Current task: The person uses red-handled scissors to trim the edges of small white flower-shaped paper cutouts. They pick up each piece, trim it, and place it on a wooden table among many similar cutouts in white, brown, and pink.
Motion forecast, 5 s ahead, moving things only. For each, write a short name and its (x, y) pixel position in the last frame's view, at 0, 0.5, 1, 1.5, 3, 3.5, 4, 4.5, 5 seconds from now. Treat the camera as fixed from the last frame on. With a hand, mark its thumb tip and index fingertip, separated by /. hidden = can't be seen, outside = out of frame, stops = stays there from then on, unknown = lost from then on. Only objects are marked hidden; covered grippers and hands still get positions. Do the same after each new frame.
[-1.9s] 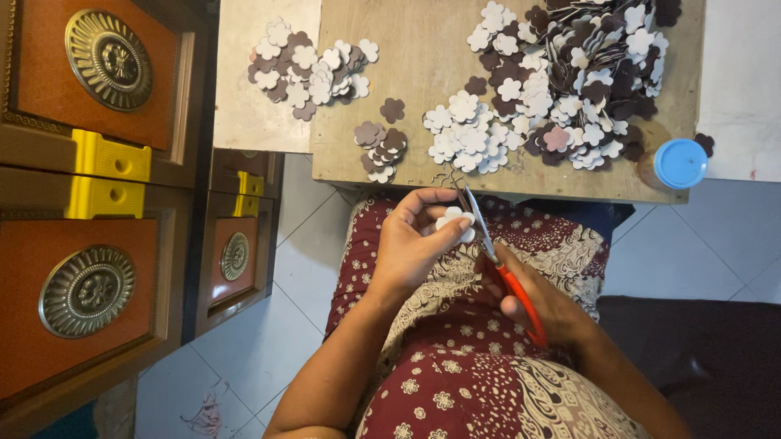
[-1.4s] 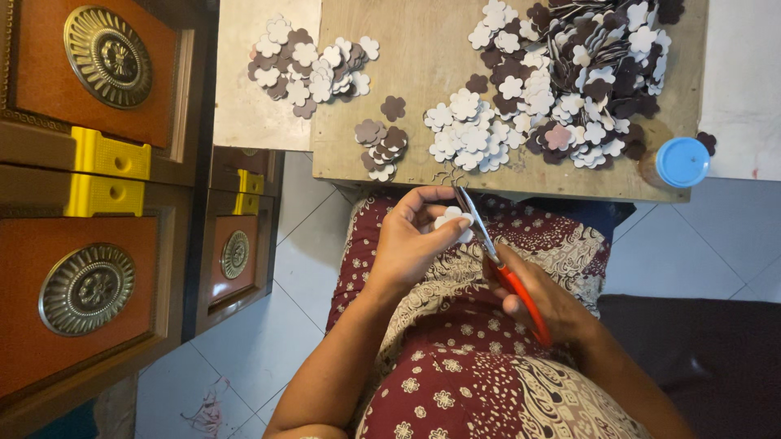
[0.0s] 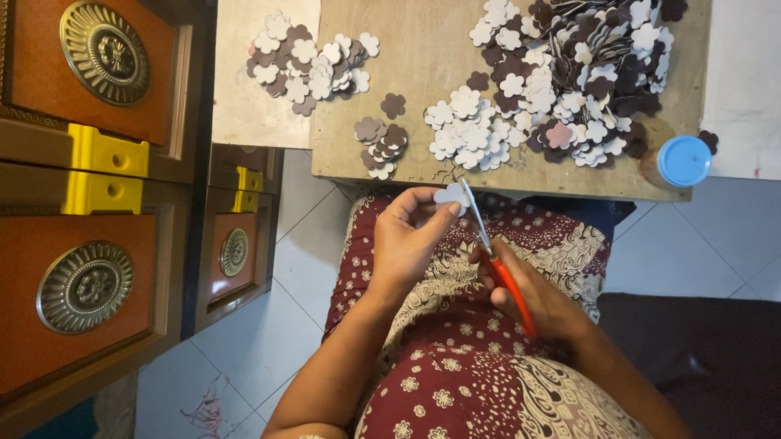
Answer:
red-handled scissors: (492, 255) (491, 258) (493, 258) (493, 259) (504, 255) stops
white paper flower cutout: (453, 199) (455, 203) (455, 204) (455, 205) (476, 216) (489, 220) (484, 218) (465, 218) (468, 223)
left hand: (453, 208)/(448, 196) (457, 211)/(450, 198) (458, 210)/(451, 198) (457, 212)/(451, 198) (469, 213)/(460, 207) (485, 223)/(472, 219) (476, 218)/(463, 213) (466, 210)/(453, 203) (469, 216)/(454, 207)
right hand: (496, 292)/(475, 260) (504, 295)/(470, 262) (508, 296)/(476, 255) (509, 295)/(480, 271) (520, 294)/(475, 247) (516, 297)/(476, 243) (515, 295)/(487, 266) (514, 300)/(492, 272) (515, 299)/(482, 258)

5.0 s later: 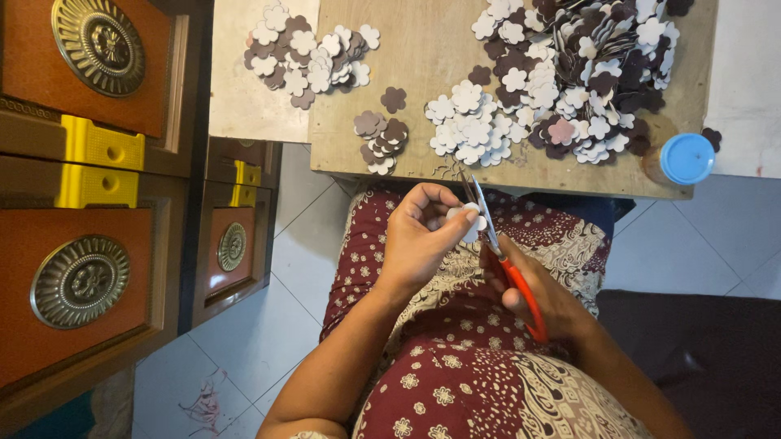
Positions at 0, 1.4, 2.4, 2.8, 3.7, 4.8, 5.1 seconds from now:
white paper flower cutout: (467, 221) (457, 217) (448, 201) (454, 205) stops
left hand: (469, 213)/(454, 204) (466, 215)/(451, 196) (456, 207)/(451, 180) (462, 214)/(452, 195) stops
right hand: (514, 297)/(480, 256) (514, 299)/(482, 260) (508, 292)/(479, 260) (507, 294)/(480, 258) (508, 295)/(489, 268) (514, 297)/(496, 276) (517, 298)/(496, 280)

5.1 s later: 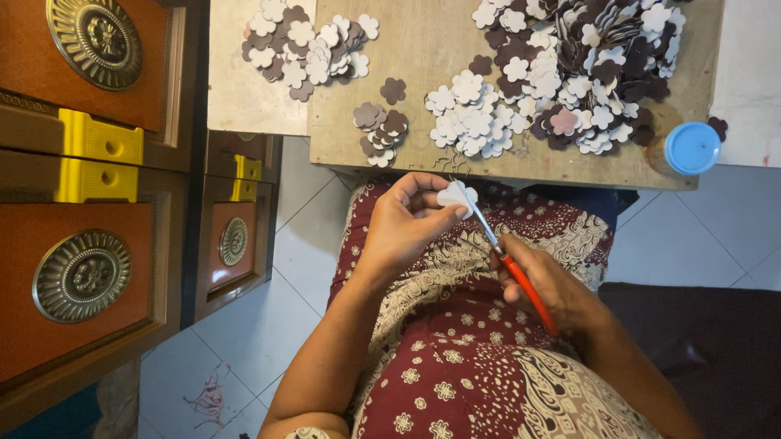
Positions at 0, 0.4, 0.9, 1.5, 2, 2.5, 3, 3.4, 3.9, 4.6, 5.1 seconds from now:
white paper flower cutout: (458, 199) (459, 202) (459, 201) (460, 200) (478, 202) (491, 207) (484, 204) (482, 209) (483, 210) (470, 213) (461, 210)
left hand: (458, 209)/(448, 188) (462, 211)/(449, 190) (458, 210)/(444, 187) (447, 199)/(435, 178) (471, 201)/(472, 195) (487, 212)/(485, 212) (479, 208)/(479, 195) (480, 212)/(478, 199) (480, 214)/(478, 202) (467, 213)/(468, 202) (458, 205)/(459, 200)
right hand: (520, 290)/(497, 273) (512, 291)/(489, 259) (519, 295)/(494, 272) (516, 292)/(496, 273) (525, 288)/(482, 239) (526, 287)/(483, 243) (523, 286)/(488, 254) (521, 290)/(488, 231) (516, 289)/(485, 240) (518, 290)/(491, 261) (514, 290)/(496, 268)

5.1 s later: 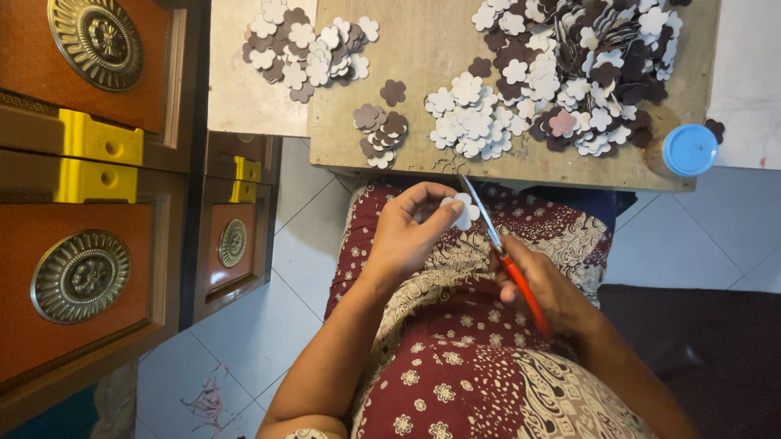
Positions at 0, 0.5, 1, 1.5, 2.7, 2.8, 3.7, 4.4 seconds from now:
left hand: (458, 206)/(459, 201) (465, 210)/(464, 198) (468, 215)/(465, 204) (466, 214)/(463, 203) (460, 204)/(453, 185) (462, 206)/(455, 187) (457, 207)/(449, 185) (448, 202)/(439, 182)
right hand: (513, 291)/(495, 269) (509, 288)/(483, 250) (512, 293)/(484, 249) (517, 293)/(493, 270) (509, 288)/(489, 270) (506, 288)/(486, 264) (513, 292)/(492, 274) (512, 297)/(497, 279)

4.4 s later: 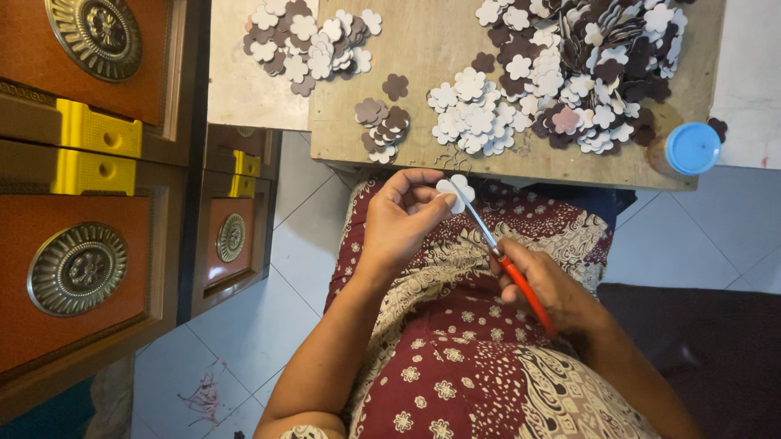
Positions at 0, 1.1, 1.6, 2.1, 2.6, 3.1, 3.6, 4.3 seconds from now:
red-handled scissors: (500, 256) (508, 245) (508, 248) (505, 249) (505, 248) (502, 249) (498, 253) (496, 238)
white paper flower cutout: (455, 193) (486, 199) (486, 202) (476, 205) (477, 212) (465, 211) (448, 205) (459, 191)
left hand: (448, 198)/(439, 178) (474, 199)/(474, 198) (477, 206)/(478, 206) (473, 200)/(470, 193) (478, 207)/(475, 199) (463, 205)/(461, 195) (450, 198)/(446, 185) (468, 195)/(458, 179)
right hand: (512, 293)/(497, 275) (520, 279)/(476, 250) (520, 284)/(485, 249) (518, 286)/(483, 251) (517, 287)/(484, 226) (520, 286)/(487, 261) (515, 289)/(494, 277) (509, 276)/(475, 235)

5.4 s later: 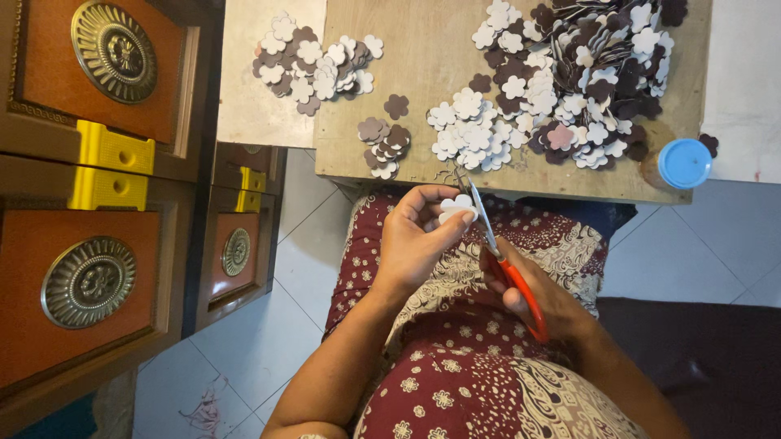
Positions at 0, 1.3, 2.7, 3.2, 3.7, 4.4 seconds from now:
red-handled scissors: (499, 257) (495, 266) (499, 257) (496, 257) (496, 258) (487, 268)
white paper flower cutout: (458, 210) (453, 207) (477, 223) (468, 225) (465, 226) (448, 233)
left hand: (466, 216)/(455, 195) (443, 208)/(433, 188) (471, 220)/(467, 218) (468, 218)/(466, 214) (465, 219)/(463, 214) (450, 224)/(448, 223)
right hand: (515, 296)/(480, 252) (509, 303)/(492, 286) (513, 295)/(476, 245) (503, 295)/(480, 248) (512, 297)/(478, 251) (499, 302)/(477, 255)

